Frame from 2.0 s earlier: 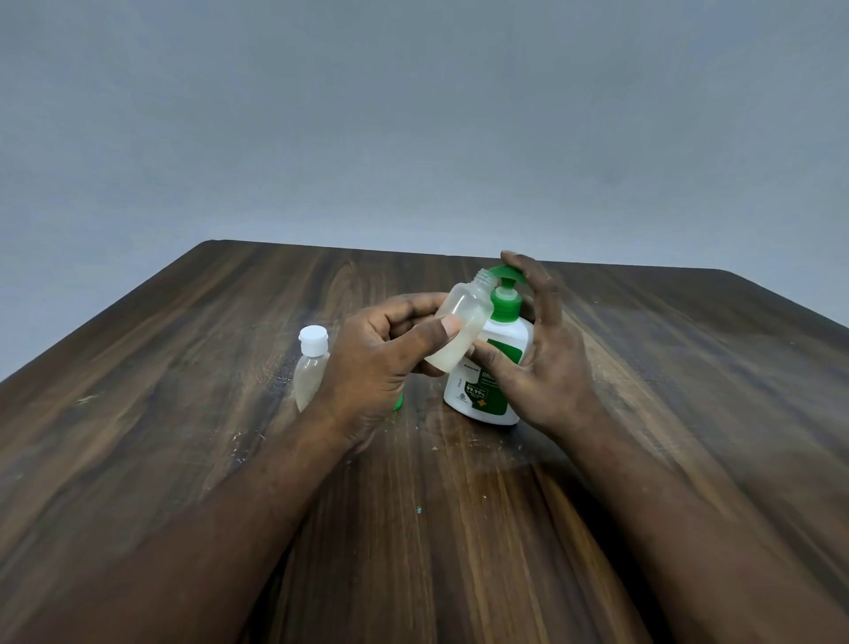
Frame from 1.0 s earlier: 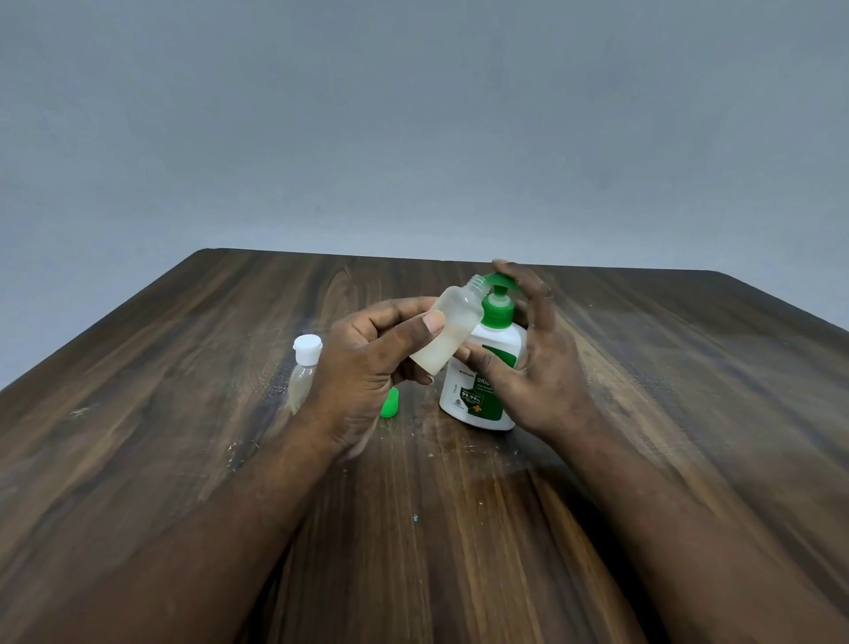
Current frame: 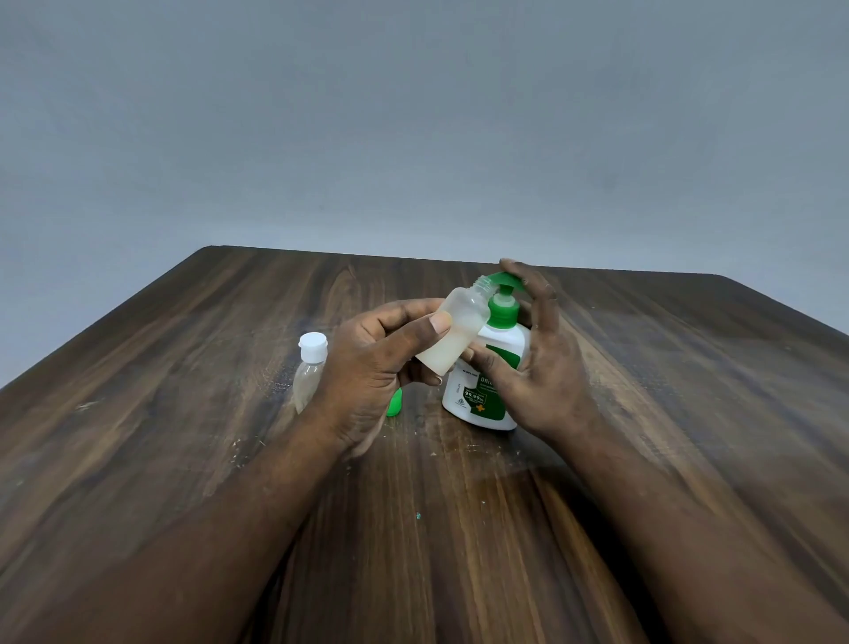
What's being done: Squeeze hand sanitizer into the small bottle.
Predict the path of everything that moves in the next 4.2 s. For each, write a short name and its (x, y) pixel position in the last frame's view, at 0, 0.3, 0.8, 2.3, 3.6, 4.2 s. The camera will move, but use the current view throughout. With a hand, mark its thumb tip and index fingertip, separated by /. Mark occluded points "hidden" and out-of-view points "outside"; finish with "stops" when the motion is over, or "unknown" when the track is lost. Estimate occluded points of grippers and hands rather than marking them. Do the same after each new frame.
right hand: (463, 342)/(507, 264) (464, 341)/(505, 268) (464, 341)/(507, 262) (451, 343)/(482, 261) (449, 346)/(484, 265) (450, 339)/(485, 268)

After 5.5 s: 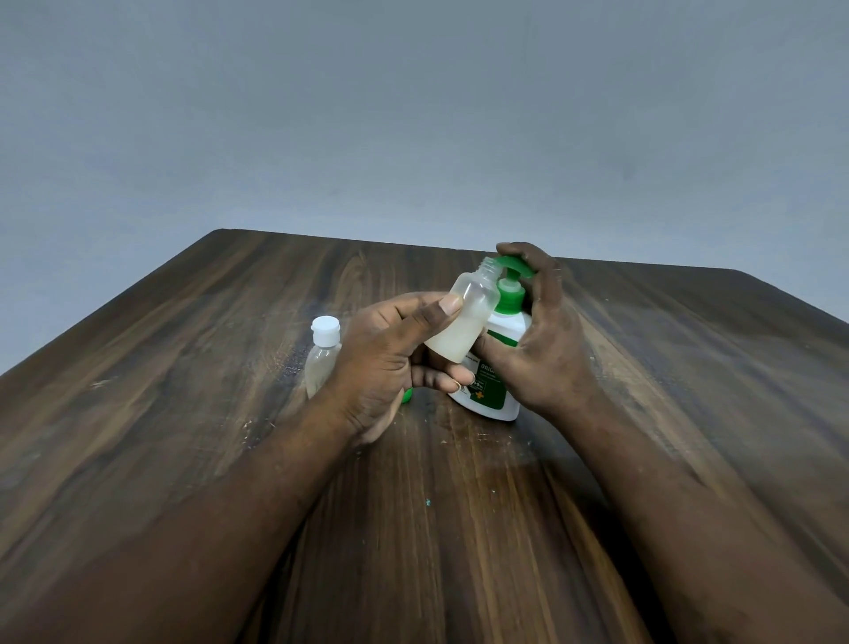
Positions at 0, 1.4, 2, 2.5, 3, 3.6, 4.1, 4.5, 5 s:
left hand: (448, 300)/(464, 307) (445, 300)/(463, 305) (435, 284)/(462, 297) (464, 327)/(462, 301) (442, 304)/(453, 310) (448, 300)/(452, 305) (443, 300)/(456, 307) (462, 325)/(454, 286) (458, 317)/(452, 291)

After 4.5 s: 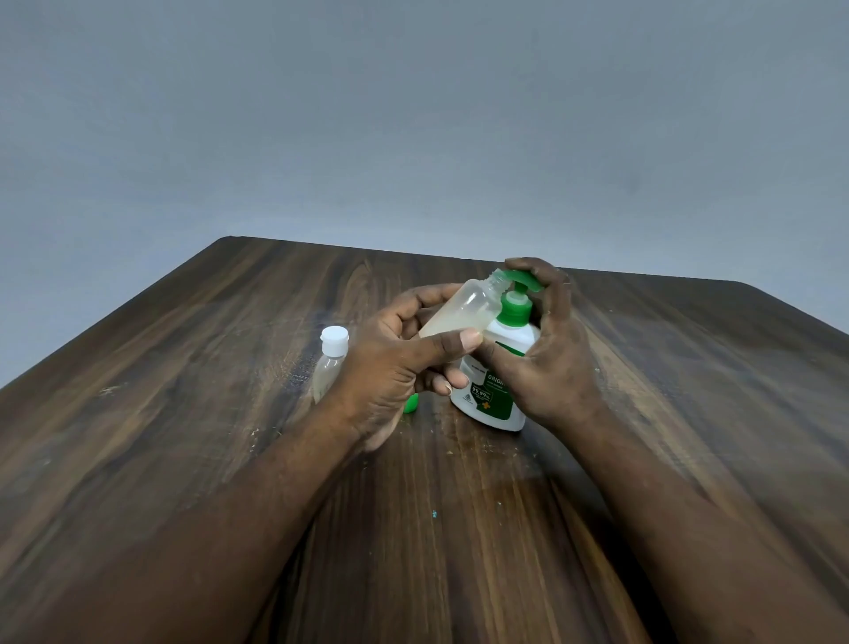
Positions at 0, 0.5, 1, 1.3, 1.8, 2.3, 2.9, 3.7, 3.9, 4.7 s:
left hand: (471, 337)/(463, 298) (467, 329)/(460, 303) (469, 329)/(459, 305) (470, 332)/(458, 307) (470, 334)/(458, 308) (473, 332)/(460, 308) (470, 330)/(461, 307) (469, 330)/(463, 310) (466, 321)/(462, 313) (466, 322)/(477, 321)
right hand: (467, 336)/(513, 270) (467, 336)/(514, 265) (466, 334)/(515, 262) (466, 337)/(512, 271) (466, 338)/(510, 273) (465, 336)/(512, 265) (465, 337)/(513, 268) (468, 341)/(513, 264) (469, 339)/(514, 266) (481, 349)/(517, 258)

